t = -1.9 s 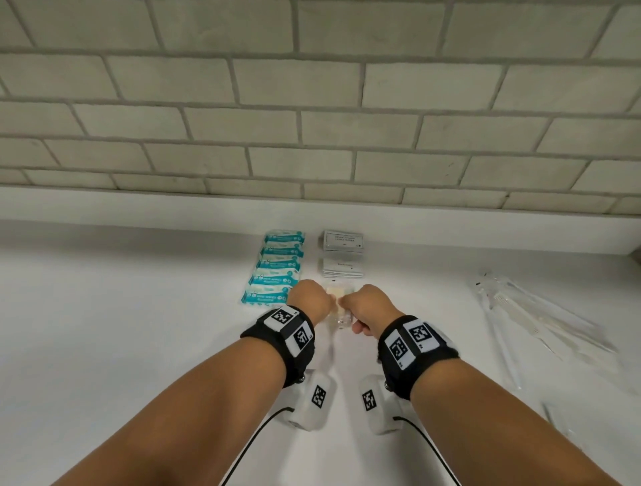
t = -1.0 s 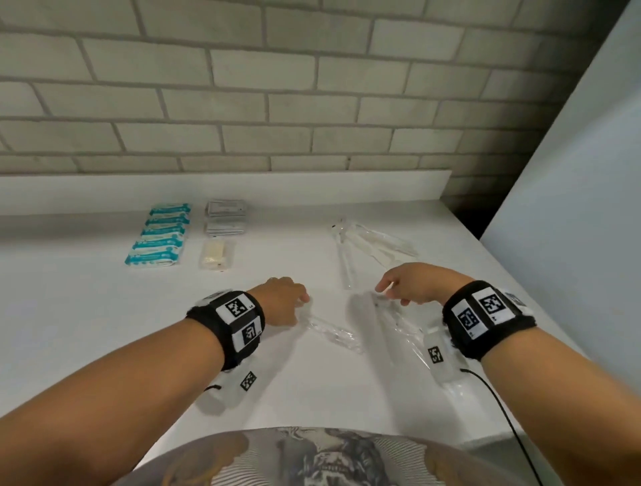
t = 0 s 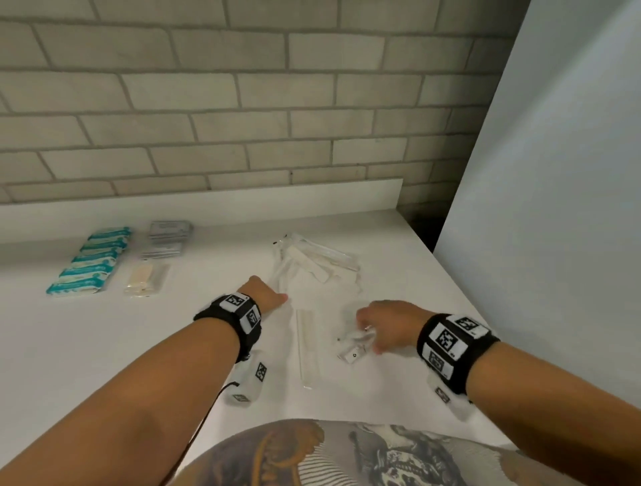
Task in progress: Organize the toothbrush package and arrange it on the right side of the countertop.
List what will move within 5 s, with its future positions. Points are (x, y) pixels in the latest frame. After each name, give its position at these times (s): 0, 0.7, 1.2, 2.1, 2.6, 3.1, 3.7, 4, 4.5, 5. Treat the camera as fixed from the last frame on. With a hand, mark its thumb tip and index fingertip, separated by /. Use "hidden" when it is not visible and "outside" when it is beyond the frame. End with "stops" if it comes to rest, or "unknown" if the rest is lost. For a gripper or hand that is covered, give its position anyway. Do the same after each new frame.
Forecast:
toothbrush in clear wrapper: (279, 278) (272, 283) (234, 277) (238, 276) (242, 285) (223, 267) (222, 244) (222, 235) stops
toothbrush in clear wrapper: (279, 275) (279, 275) (279, 275) (258, 270) (280, 274) (244, 266) (234, 249) (235, 239) stops
toothbrush in clear wrapper: hidden hidden hidden hidden hidden hidden hidden (326, 258) (276, 219) (257, 244)
toothbrush in clear wrapper: (359, 344) (319, 242) (270, 245) (330, 257) (330, 257) (330, 257) (330, 257) hidden hidden hidden
left hand: (286, 294)/(260, 286) (256, 312)/(252, 308) (223, 303)/(218, 300) (218, 296)/(240, 283) (234, 287)/(219, 286) (213, 300)/(229, 270) (228, 274)/(221, 243) (250, 278)/(247, 250) (242, 268)/(240, 250) (242, 269)/(241, 245)
right hand: (378, 347)/(363, 330) (331, 247)/(331, 244) (284, 265)/(284, 269) (280, 283)/(262, 284) (292, 278)/(276, 273) (243, 284)/(251, 278) (234, 254)/(237, 236) (313, 242)/(313, 243) (270, 223)/(282, 217) (260, 262)/(258, 261)

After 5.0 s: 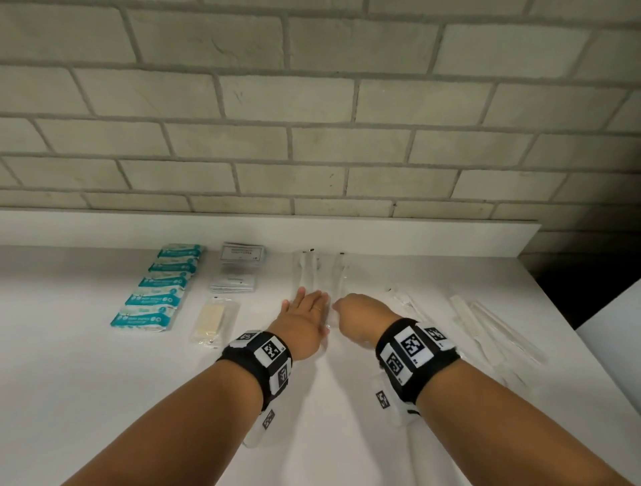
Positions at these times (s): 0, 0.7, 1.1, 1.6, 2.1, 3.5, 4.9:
toothbrush in clear wrapper: (339, 284) (326, 282) stops
toothbrush in clear wrapper: (413, 309) (386, 262) (344, 294) (338, 283) stops
toothbrush in clear wrapper: hidden hidden hidden (441, 357) (351, 291) (353, 285) (353, 285)
white comb in clear wrapper: (413, 455) (413, 455) (413, 455) (413, 455) (413, 455) (413, 455) (433, 409)
white comb in clear wrapper: (474, 328) (474, 328) (474, 328) (474, 328) (474, 328) (474, 328) (480, 426)
left hand: (325, 326)/(324, 291) (326, 335)/(339, 300) (343, 342)/(335, 299) (339, 328)/(348, 303) (335, 329)/(345, 297) (383, 439)/(427, 431) (428, 443)/(436, 443)
right hand: (347, 319)/(341, 313) (378, 257)/(397, 280) (356, 288)/(355, 283) (433, 363)/(445, 353) (356, 306)/(364, 295) (406, 361)/(394, 341) (538, 471)/(518, 448)

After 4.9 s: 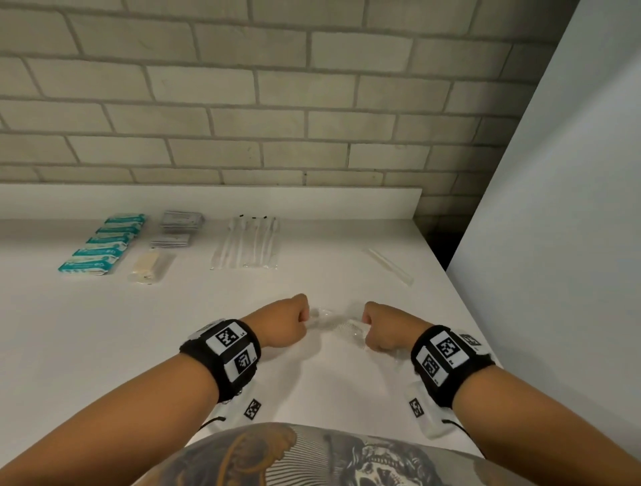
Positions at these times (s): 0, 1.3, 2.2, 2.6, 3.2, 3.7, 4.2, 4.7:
white comb in clear wrapper: (320, 317) (305, 305) (322, 255) (295, 273) (300, 259) (299, 247) (300, 253) (304, 255)
white comb in clear wrapper: (356, 327) (334, 333) (333, 253) (342, 260) (323, 255) (322, 257) (320, 250) (322, 251)
left hand: (302, 325)/(305, 322) (300, 324)/(295, 322) (326, 258)/(326, 261) (297, 266)/(299, 265) (282, 249)/(304, 248) (291, 261)/(292, 254) (296, 260)/(298, 251) (302, 261)/(300, 247)
right hand: (378, 338)/(369, 328) (368, 342)/(346, 320) (337, 239)/(342, 227) (362, 251)/(360, 245) (339, 251)/(340, 255) (330, 266)/(316, 252) (330, 262)/(318, 251) (355, 296)/(363, 282)

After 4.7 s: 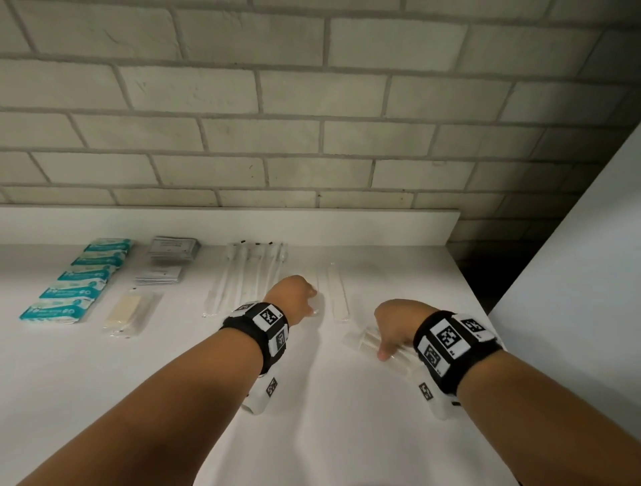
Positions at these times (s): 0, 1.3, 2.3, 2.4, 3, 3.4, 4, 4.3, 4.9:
white comb in clear wrapper: (317, 296) hidden (321, 279) stops
white comb in clear wrapper: (339, 293) (338, 285) (358, 268) stops
white comb in clear wrapper: (383, 347) (357, 289) (382, 298) (380, 296) (380, 290) (386, 290) stops
white comb in clear wrapper: (386, 357) (386, 357) (386, 357) (386, 357) (386, 357) (383, 351) (416, 291) stops
left hand: (314, 306)/(312, 285) (334, 310)/(335, 284) (360, 308)/(360, 286) (367, 315)/(363, 294) (363, 313)/(361, 289) (366, 314)/(360, 287) (383, 304)/(378, 280) (388, 312)/(382, 291) (370, 299)/(369, 276)
right hand: (381, 358)/(389, 337) (364, 314)/(351, 286) (390, 317)/(388, 293) (386, 313)/(387, 290) (384, 295)/(388, 267) (395, 365)/(395, 348) (420, 319)/(408, 293) (419, 313)/(409, 284) (413, 295)/(407, 273)

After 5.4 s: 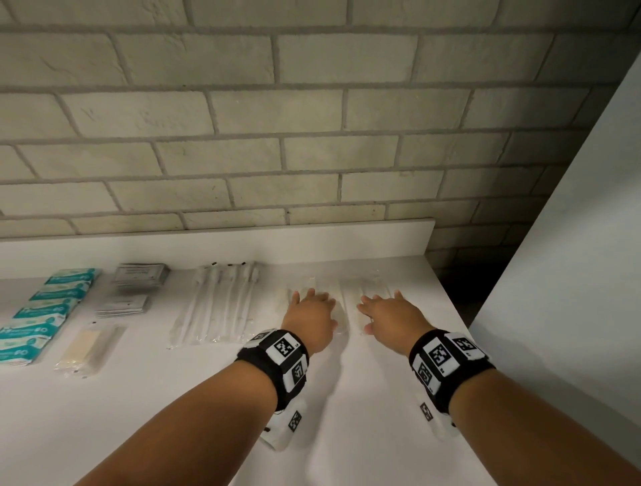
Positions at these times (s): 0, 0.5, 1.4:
white comb in clear wrapper: (295, 299) (279, 298) (273, 298)
left hand: (333, 317)/(332, 294) (313, 316)/(311, 294) (286, 325)/(290, 298)
right hand: (368, 322)/(357, 302) (350, 323)/(329, 309) (330, 334)/(312, 321)

